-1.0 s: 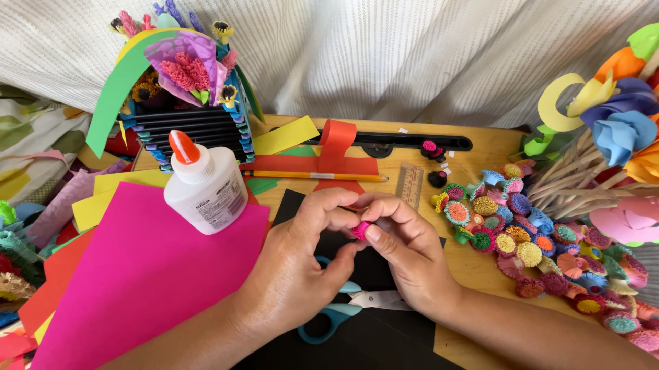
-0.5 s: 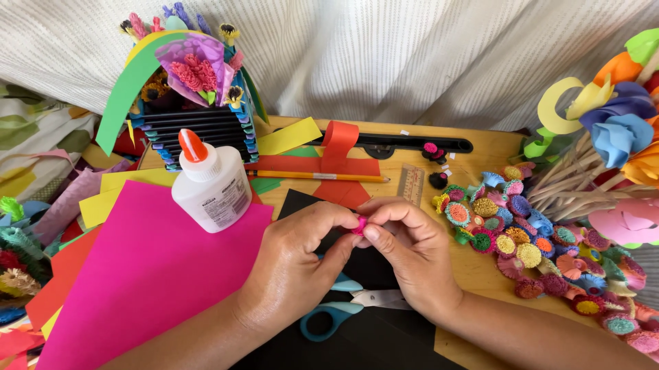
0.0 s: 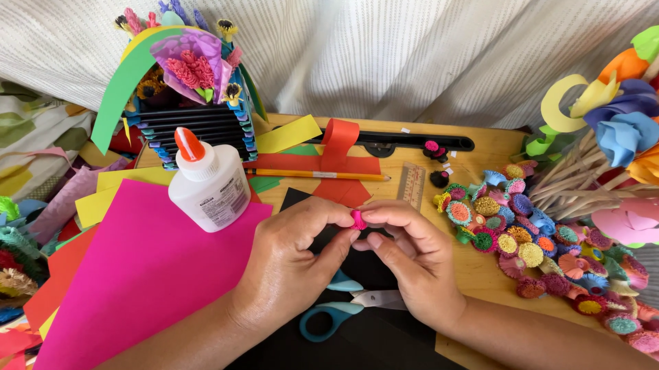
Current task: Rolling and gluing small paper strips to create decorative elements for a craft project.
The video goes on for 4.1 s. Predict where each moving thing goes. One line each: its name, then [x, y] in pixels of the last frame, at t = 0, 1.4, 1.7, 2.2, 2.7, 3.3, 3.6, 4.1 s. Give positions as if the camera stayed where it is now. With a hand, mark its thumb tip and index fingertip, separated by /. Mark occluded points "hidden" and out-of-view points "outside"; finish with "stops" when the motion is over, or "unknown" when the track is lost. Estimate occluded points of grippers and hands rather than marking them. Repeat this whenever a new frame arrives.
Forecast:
small pink fringed paper flower: [358, 219] [362, 228] [359, 235] [356, 233] [366, 230] stops
left hand: [354, 227]/[354, 221] [356, 228]/[349, 223] [356, 236]/[343, 216] [353, 228]/[337, 208] [359, 229]/[349, 203] [363, 240]/[353, 241] [361, 244]/[353, 245] [365, 247]/[356, 249]
right hand: [373, 239]/[364, 219] [368, 242]/[383, 204] [361, 249]/[377, 211] [360, 250]/[373, 223] [363, 244]/[375, 221] [366, 243]/[383, 212] [371, 242]/[385, 210] [374, 243]/[386, 206]

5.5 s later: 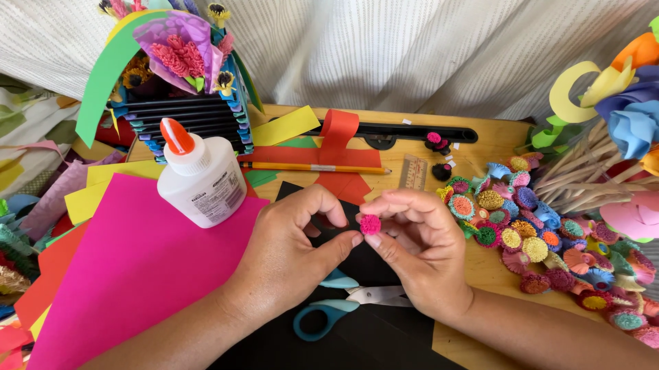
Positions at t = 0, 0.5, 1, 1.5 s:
small pink fringed paper flower: [370, 224] [369, 212] [369, 210] [362, 226]
left hand: [360, 235]/[339, 232] [350, 219]/[349, 227] [354, 233]/[350, 212] [359, 233]/[354, 220]
right hand: [371, 239]/[387, 199] [374, 223]/[385, 181] [375, 218]/[378, 192] [365, 237]/[368, 206]

